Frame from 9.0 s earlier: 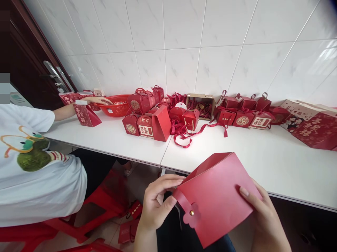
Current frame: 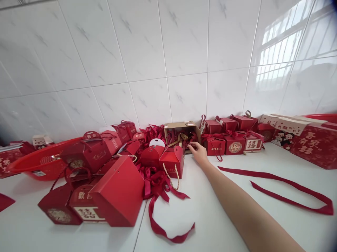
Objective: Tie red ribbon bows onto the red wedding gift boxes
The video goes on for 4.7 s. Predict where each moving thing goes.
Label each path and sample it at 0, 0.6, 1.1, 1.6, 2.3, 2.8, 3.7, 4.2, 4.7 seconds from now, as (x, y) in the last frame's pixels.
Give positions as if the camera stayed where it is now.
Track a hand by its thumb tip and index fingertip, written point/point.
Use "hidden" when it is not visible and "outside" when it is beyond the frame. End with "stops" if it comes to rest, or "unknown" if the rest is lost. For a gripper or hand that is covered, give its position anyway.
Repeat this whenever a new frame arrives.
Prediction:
plain red triangular gift box: (119, 192) (119, 192) (119, 192) (119, 192) (119, 192) (119, 192) (119, 192) (120, 199) outside
short curled red strap: hidden (209, 182) (247, 223) stops
right hand: (190, 145)/(189, 144) (214, 186)/(217, 180) unknown

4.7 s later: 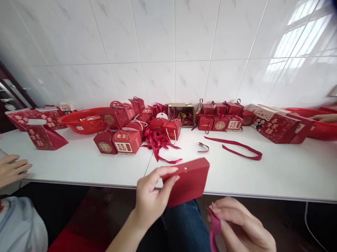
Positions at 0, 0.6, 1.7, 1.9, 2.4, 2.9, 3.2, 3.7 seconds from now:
plain red triangular gift box: (187, 182) (195, 187) outside outside outside (205, 242) (191, 244) (192, 239)
red handle strap with gold fastener: hidden (203, 221) (198, 225) (205, 211) (205, 230) outside outside outside
left hand: (173, 175)/(173, 168) (183, 195)/(186, 192) (180, 214)/(188, 210) (185, 209)/(189, 202) (191, 226)/(203, 215) outside/(204, 223) (187, 251)/(180, 205) (194, 248)/(188, 209)

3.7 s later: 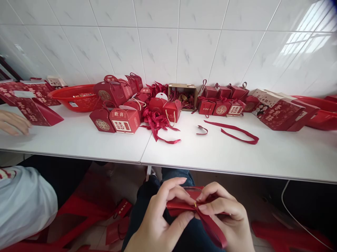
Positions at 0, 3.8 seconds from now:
plain red triangular gift box: (187, 202) (207, 75)
red handle strap with gold fastener: (212, 228) (216, 56)
red gift box with gold rope handle: (172, 111) (181, 109)
left hand: (188, 209)/(184, 179) (135, 143)/(150, 135)
right hand: (199, 210)/(201, 214) (184, 115)/(184, 110)

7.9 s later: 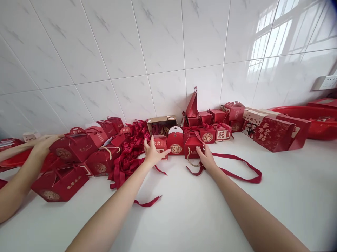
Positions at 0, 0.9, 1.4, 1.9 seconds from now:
dark red gift box with round gold emblem: (60, 183) (60, 183) (63, 188) (122, 164)
left hand: (167, 149)/(152, 136) (48, 195)/(18, 192) (64, 183)/(54, 183) (112, 169)/(108, 156)
right hand: (197, 146)/(201, 140) (200, 149)/(205, 144) (204, 147)/(205, 144) (211, 146)/(209, 145)

